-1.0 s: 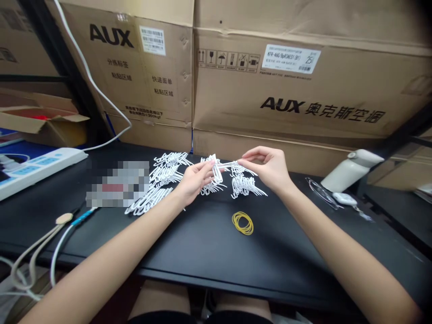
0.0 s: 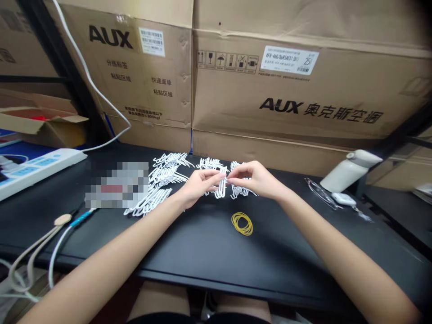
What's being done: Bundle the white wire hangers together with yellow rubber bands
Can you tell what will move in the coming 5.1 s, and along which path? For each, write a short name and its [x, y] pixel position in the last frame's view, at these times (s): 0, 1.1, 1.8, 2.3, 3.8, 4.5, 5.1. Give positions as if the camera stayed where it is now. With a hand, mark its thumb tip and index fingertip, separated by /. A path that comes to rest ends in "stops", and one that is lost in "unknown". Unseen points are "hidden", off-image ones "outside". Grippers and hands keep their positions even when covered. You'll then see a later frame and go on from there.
bunch of white wire hangers: [221, 184] [222, 186] [222, 179] [203, 166] [209, 169] [208, 169] [215, 177]
white wire hanger: hidden hidden hidden hidden [221, 182] [220, 177] [237, 156]
left hand: [225, 175]/[228, 177] [229, 183]/[231, 184] [227, 179]/[229, 171] [205, 156]/[205, 154] [211, 161]/[213, 160] [211, 161]/[214, 160] [222, 171]/[223, 167]
right hand: [228, 183]/[228, 184] [229, 188]/[228, 194] [226, 186]/[225, 188] [223, 190]/[220, 186] [229, 186]/[225, 185] [229, 181]/[226, 180] [243, 163]/[245, 158]

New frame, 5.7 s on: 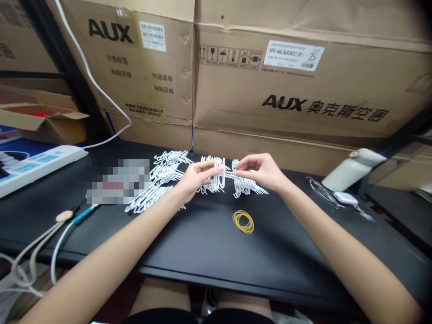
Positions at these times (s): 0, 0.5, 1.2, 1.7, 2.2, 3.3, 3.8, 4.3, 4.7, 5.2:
bunch of white wire hangers: [217, 176] [218, 176] [221, 179] [220, 181] [220, 184] [218, 184] stops
left hand: [224, 169]/[225, 166] [224, 169]/[225, 167] [226, 174]/[228, 171] [225, 169]/[229, 172] [222, 162]/[230, 173] [221, 168]/[221, 176] [223, 168]/[223, 176] [223, 168]/[224, 175] stops
right hand: [234, 176]/[236, 172] [233, 179]/[235, 173] [228, 184]/[232, 192] [228, 187]/[236, 195] [230, 187]/[233, 195] [233, 198]/[238, 202] [232, 194]/[239, 202] [229, 188]/[233, 202] [224, 185]/[231, 205] [221, 182]/[235, 201]

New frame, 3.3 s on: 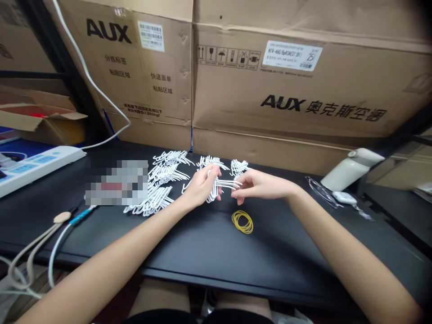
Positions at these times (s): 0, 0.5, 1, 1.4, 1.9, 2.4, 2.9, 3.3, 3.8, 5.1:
bunch of white wire hangers: [217, 184] [217, 184] [215, 185] [215, 185] [214, 183] [213, 183] [194, 163] [197, 165] [197, 165] [212, 180]
white wire hanger: hidden hidden hidden hidden hidden hidden hidden [211, 181] [212, 182] [220, 164]
left hand: [221, 167]/[221, 176] [223, 168]/[222, 176] [222, 168]/[224, 175] [222, 167]/[224, 173] [220, 164]/[224, 172] [216, 163]/[219, 176] [186, 148]/[195, 155] [190, 148]/[198, 156] [191, 148]/[199, 157] [213, 160]/[215, 170]
right hand: [233, 198]/[238, 202] [232, 194]/[238, 201] [229, 188]/[233, 202] [224, 185]/[231, 204] [221, 182]/[234, 201] [220, 184]/[232, 204] [223, 181]/[219, 185] [223, 193]/[218, 192] [227, 190]/[223, 194] [237, 170]/[238, 170]

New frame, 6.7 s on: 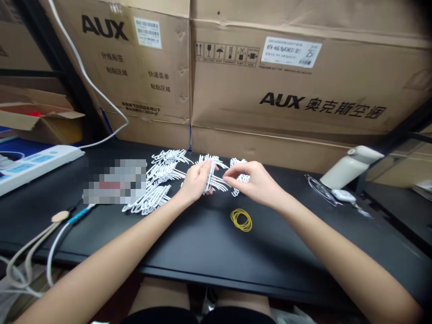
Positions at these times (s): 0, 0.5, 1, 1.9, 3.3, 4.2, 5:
bunch of white wire hangers: [212, 179] [213, 184] [214, 187] [215, 184] [201, 168] [204, 170] [211, 180]
white wire hanger: hidden hidden hidden hidden [211, 182] [219, 178] [221, 165]
left hand: [212, 161]/[219, 170] [218, 166]/[223, 173] [222, 168]/[223, 182] [220, 166]/[221, 177] [196, 148]/[204, 158] [199, 149]/[207, 160] [213, 160]/[216, 170]
right hand: [228, 181]/[225, 185] [220, 184]/[218, 188] [220, 186]/[218, 195] [217, 181]/[221, 200] [219, 199]/[221, 199] [231, 181]/[227, 181] [234, 172]/[235, 172]

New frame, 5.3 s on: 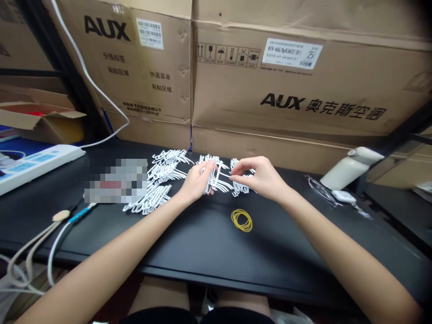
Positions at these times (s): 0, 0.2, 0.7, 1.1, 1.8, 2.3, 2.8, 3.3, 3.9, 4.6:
bunch of white wire hangers: [213, 182] [213, 182] [215, 183] [215, 183] [216, 184] [216, 184] [216, 183] [213, 181] [213, 181] [197, 164]
left hand: [216, 162]/[218, 172] [217, 162]/[219, 172] [219, 163]/[224, 172] [220, 165]/[223, 176] [222, 167]/[223, 178] [222, 168]/[223, 179] [218, 164]/[221, 173] [215, 161]/[218, 170] [219, 163]/[221, 171] [189, 148]/[197, 155]
right hand: [234, 178]/[233, 178] [232, 181]/[231, 181] [232, 181]/[231, 183] [231, 183]/[229, 187] [225, 184]/[225, 192] [224, 185]/[226, 195] [222, 198]/[231, 200] [219, 181]/[224, 200] [220, 181]/[227, 201] [211, 206]/[207, 185]

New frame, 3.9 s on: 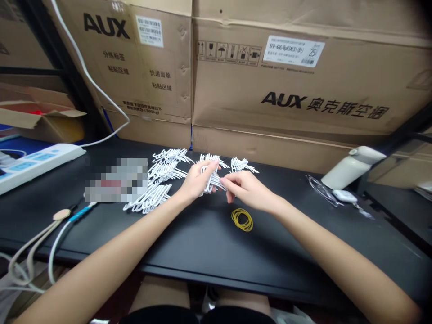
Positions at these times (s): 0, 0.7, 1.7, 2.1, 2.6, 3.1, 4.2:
bunch of white wire hangers: [213, 180] [197, 163] [202, 165] [209, 172] [214, 179] [215, 181] [213, 183]
white wire hanger: hidden hidden [217, 184] [221, 182] [232, 158] [221, 175] [218, 179]
left hand: [219, 162]/[221, 170] [189, 147]/[197, 154] [197, 150]/[204, 158] [207, 153]/[211, 164] [217, 161]/[218, 169] [219, 163]/[219, 171] [222, 166]/[226, 173]
right hand: [219, 180]/[227, 201] [211, 205]/[207, 185] [229, 188]/[225, 188] [233, 187]/[230, 187] [244, 169]/[247, 168] [235, 182]/[237, 182] [235, 181]/[231, 184]

